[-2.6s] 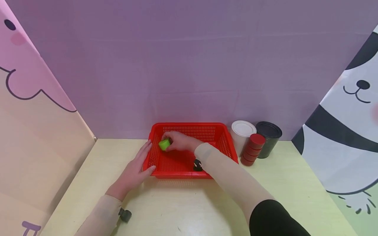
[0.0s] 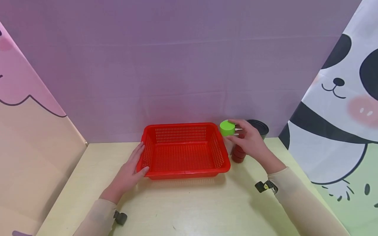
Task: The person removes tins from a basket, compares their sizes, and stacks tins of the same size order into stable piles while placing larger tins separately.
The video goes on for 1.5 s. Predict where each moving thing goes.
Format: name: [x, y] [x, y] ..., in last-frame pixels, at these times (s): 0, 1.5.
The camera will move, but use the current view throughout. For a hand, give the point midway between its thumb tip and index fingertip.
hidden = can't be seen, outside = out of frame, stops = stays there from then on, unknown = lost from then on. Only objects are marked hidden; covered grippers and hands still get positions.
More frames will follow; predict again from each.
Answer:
small green tin: [227, 128] [248, 132]
right hand: [233, 129] [253, 131]

